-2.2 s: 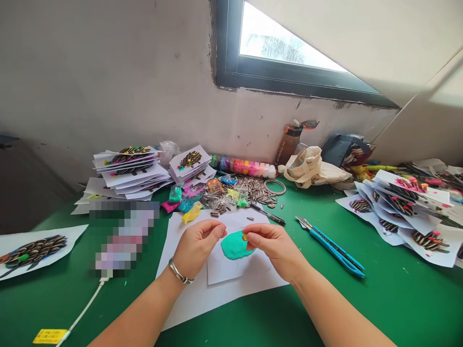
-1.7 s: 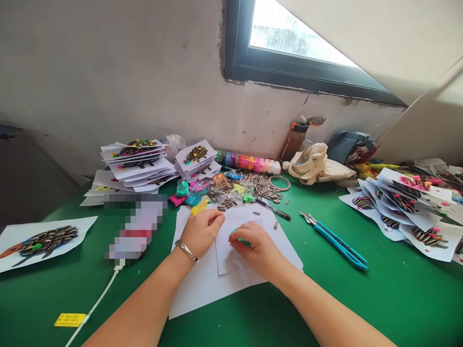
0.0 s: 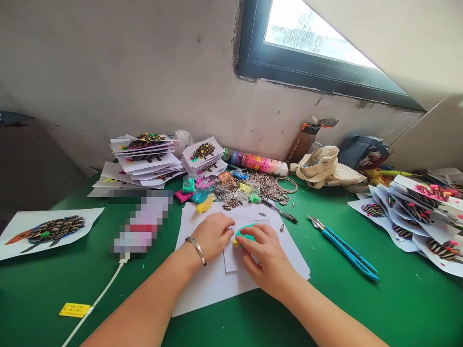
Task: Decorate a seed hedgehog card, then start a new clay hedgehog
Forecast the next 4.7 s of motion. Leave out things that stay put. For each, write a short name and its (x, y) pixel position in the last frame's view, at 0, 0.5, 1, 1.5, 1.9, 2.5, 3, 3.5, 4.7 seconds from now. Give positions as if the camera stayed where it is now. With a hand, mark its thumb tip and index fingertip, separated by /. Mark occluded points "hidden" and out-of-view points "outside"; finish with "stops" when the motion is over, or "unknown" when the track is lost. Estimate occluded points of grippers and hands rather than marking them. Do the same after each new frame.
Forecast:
right hand: (247, 250)/(234, 243) (244, 257)/(232, 250) (232, 266)/(230, 252) (240, 257)/(238, 248) (243, 256)/(239, 248) (244, 259)/(235, 250) (244, 263)/(237, 253) (236, 269)/(234, 255) (240, 252)/(237, 243)

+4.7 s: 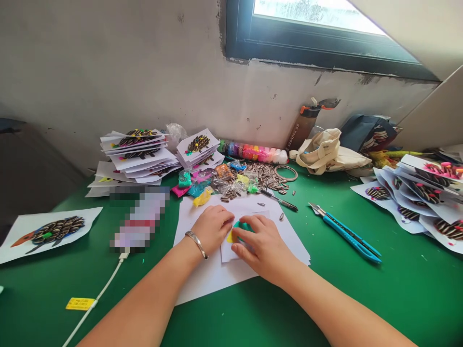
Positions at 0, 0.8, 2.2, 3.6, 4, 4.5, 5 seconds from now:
right hand: (237, 243)/(234, 234) (237, 246)/(235, 228) (229, 264)/(225, 240) (242, 256)/(233, 240) (238, 256)/(233, 236) (239, 258)/(234, 233) (243, 265)/(236, 236)

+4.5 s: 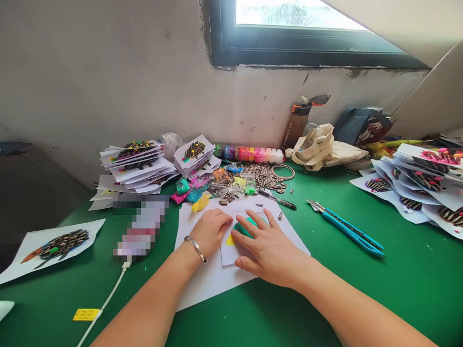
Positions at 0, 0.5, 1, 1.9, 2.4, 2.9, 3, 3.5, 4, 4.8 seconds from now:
right hand: (238, 261)/(233, 236) (242, 267)/(235, 239) (244, 271)/(236, 247) (247, 270)/(236, 247) (246, 269)/(235, 247) (238, 267)/(230, 242) (236, 267)/(230, 243) (234, 270)/(226, 244) (236, 263)/(229, 240) (240, 264)/(232, 243)

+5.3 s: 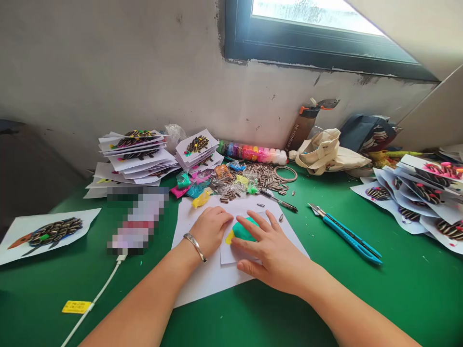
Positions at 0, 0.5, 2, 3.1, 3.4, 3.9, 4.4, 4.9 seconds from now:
left hand: (228, 220)/(234, 222) (227, 219)/(235, 222) (227, 220)/(235, 225) (228, 221)/(234, 225) (228, 221)/(234, 224) (228, 221)/(234, 224) (228, 221)/(234, 224) (231, 233)/(235, 226)
right hand: (241, 265)/(235, 250) (236, 271)/(227, 244) (246, 239)/(238, 249) (246, 239)/(238, 248) (245, 239)/(238, 248) (244, 239)/(239, 249) (242, 238)/(238, 249) (266, 202)/(260, 206)

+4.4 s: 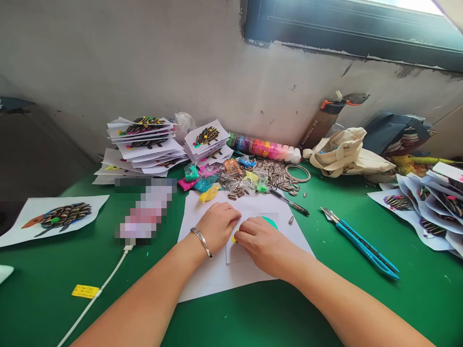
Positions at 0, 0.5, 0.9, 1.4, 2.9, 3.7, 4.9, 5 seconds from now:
left hand: (235, 218)/(241, 223) (238, 232)/(242, 224) (240, 235)/(243, 225) (241, 233)/(244, 224) (241, 231)/(242, 221) stops
right hand: (249, 238)/(244, 248) (277, 202)/(270, 206) stops

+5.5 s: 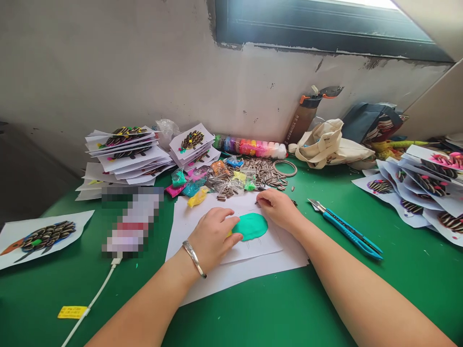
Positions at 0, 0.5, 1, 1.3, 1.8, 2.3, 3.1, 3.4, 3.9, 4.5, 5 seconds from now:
small yellow clay piece: (231, 233) hidden hidden hidden hidden hidden hidden (229, 243) stops
left hand: (238, 233)/(240, 222) (243, 231)/(244, 218) (238, 230)/(242, 220) (238, 232)/(240, 220) (238, 231)/(241, 219) (238, 231)/(241, 220) (238, 231)/(241, 220) (238, 227)/(241, 219) (232, 221)/(239, 216) stops
right hand: (263, 201)/(257, 204) (262, 201)/(256, 204) (266, 227)/(252, 222) (271, 248)/(254, 243) (266, 245)/(252, 239) (265, 245)/(254, 243) (261, 252)/(249, 243) (257, 257)/(247, 243) (257, 248)/(251, 230) (255, 248)/(251, 233) (255, 240)/(251, 222)

